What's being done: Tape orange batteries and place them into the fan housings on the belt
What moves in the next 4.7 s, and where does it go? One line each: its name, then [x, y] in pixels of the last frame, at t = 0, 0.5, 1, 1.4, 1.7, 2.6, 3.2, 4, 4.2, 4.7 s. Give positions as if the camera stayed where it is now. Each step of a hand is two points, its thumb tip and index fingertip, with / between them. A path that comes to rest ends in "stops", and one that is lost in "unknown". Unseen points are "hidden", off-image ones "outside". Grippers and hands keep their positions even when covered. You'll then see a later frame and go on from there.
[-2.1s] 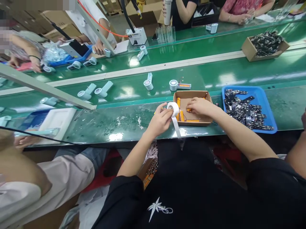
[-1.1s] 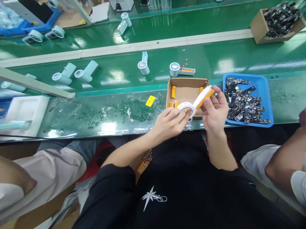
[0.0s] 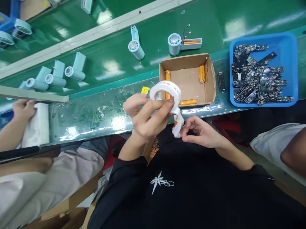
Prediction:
white tape roll: [165, 95] [153, 101] [146, 107] [139, 113] [136, 110] [149, 115] [147, 110] [185, 134] [187, 91] [186, 92]
orange battery: [176, 121] hidden hidden hidden hidden hidden [207, 126] outside [284, 75] [258, 64]
light blue fan housing: [135, 45] [135, 45] [135, 45] [135, 45] [135, 45] [135, 45] [135, 45] [135, 45] [135, 45] [169, 20]
left hand: [172, 113]/[169, 102] [160, 118]/[158, 110] unknown
right hand: [183, 142]/[186, 129] [176, 123]/[177, 124] [166, 134]/[172, 135] [162, 138]/[167, 134] [179, 147]/[184, 148] [168, 142]/[166, 130] [195, 130]/[196, 117] outside [263, 79]/[270, 55] [249, 83]/[272, 69]

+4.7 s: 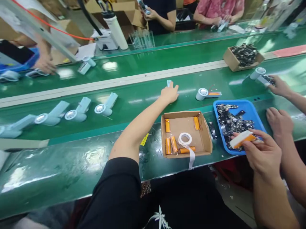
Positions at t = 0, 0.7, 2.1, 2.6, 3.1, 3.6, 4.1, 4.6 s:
white tape roll: [185, 139] [185, 139] [185, 139] [186, 132] [170, 146] [158, 156] [173, 155] [181, 157]
orange battery: [243, 139] [183, 87] [181, 102] [207, 98] stops
orange battery: [187, 150] [187, 150] [187, 150] [187, 150] [187, 150] [186, 148] [194, 142] [194, 159]
light blue fan housing: [169, 86] [172, 95] [177, 98] [201, 94] stops
left hand: [177, 96]/[176, 88] [167, 95]/[169, 95] [177, 96]/[177, 90] [187, 143]/[185, 138] [170, 158]/[170, 152] [156, 165]/[160, 163] [167, 163]/[175, 160] [176, 164]/[183, 160]
right hand: [237, 141]/[249, 132] [180, 89]/[180, 80] [186, 100]/[186, 100] [188, 154]/[192, 149] [221, 218]/[221, 209] [187, 147]/[185, 146] [191, 147]/[187, 137] [192, 162]/[189, 143]

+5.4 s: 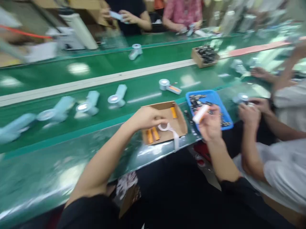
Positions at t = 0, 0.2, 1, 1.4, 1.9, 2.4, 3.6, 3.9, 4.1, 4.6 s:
white tape roll: [164, 125] [164, 126] [164, 126] [164, 126] [164, 126] [164, 126] [167, 125] [155, 128] [149, 138] [131, 150]
orange battery: [201, 114] [204, 114] [148, 92] [151, 91] [157, 97] [155, 96] [161, 92] stops
light blue fan housing: [118, 96] [118, 94] [146, 101] [148, 99] [150, 101] [150, 96] [157, 94] stops
left hand: [165, 120]/[161, 121] [140, 92]/[134, 88] [145, 104]/[145, 103] [148, 104]/[148, 103] [151, 94]/[151, 96] [147, 89]/[150, 89] [164, 131]/[168, 129] [156, 139]/[160, 133] [151, 150]/[152, 143] [138, 156]/[137, 151]
right hand: [202, 118]/[207, 112] [203, 114]/[210, 114] [144, 94]/[144, 87] [148, 94]/[148, 88] [157, 100]/[154, 98] [156, 98]/[152, 97] [181, 133]/[185, 142] [164, 192]/[174, 182] [170, 213]/[178, 201] [179, 161]/[177, 158]

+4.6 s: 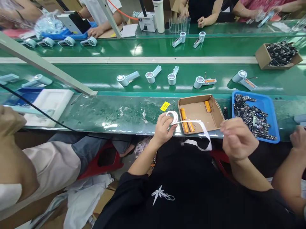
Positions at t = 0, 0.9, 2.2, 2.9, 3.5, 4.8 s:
white tape roll: [172, 118] [182, 126] [188, 133] [195, 127] [199, 119] [200, 125]
orange battery: [191, 126] [191, 126] [189, 122] [209, 121] [224, 115] [235, 74]
light blue fan housing: [173, 76] [173, 76] [173, 76] [173, 76] [173, 76] [204, 84]
left hand: [176, 125]/[176, 122] [184, 131]/[189, 131] [189, 135]/[192, 135] [191, 131]/[198, 129] [198, 123]/[206, 123] [199, 87]/[199, 87]
right hand: [224, 136]/[221, 135] [223, 137]/[208, 141] [188, 124]/[187, 121] [207, 128]/[214, 126] [216, 120]/[216, 106] [227, 84]/[234, 74]

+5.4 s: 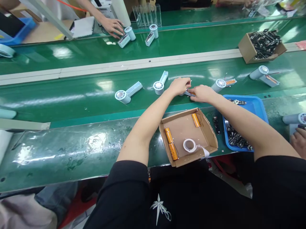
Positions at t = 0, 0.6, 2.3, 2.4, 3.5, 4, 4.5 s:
white tape roll: [189, 146] [194, 143] hidden [191, 188] [199, 164] [192, 143] [192, 143]
orange battery: [190, 93] [207, 108] stops
orange battery: [169, 135] [169, 135] [169, 129] [173, 126] [229, 130] [246, 127] hidden
light blue fan housing: [187, 92] [199, 104] stops
light blue fan housing: [161, 83] [161, 83] [161, 83] [161, 83] [161, 83] [185, 81] [192, 95]
left hand: [188, 86]/[190, 86] [191, 148]/[189, 146] unknown
right hand: [190, 97]/[188, 93] [205, 155]/[205, 156] [168, 136]/[169, 132] [170, 134]/[171, 129] [226, 139]/[237, 120] [237, 136]/[256, 119] unknown

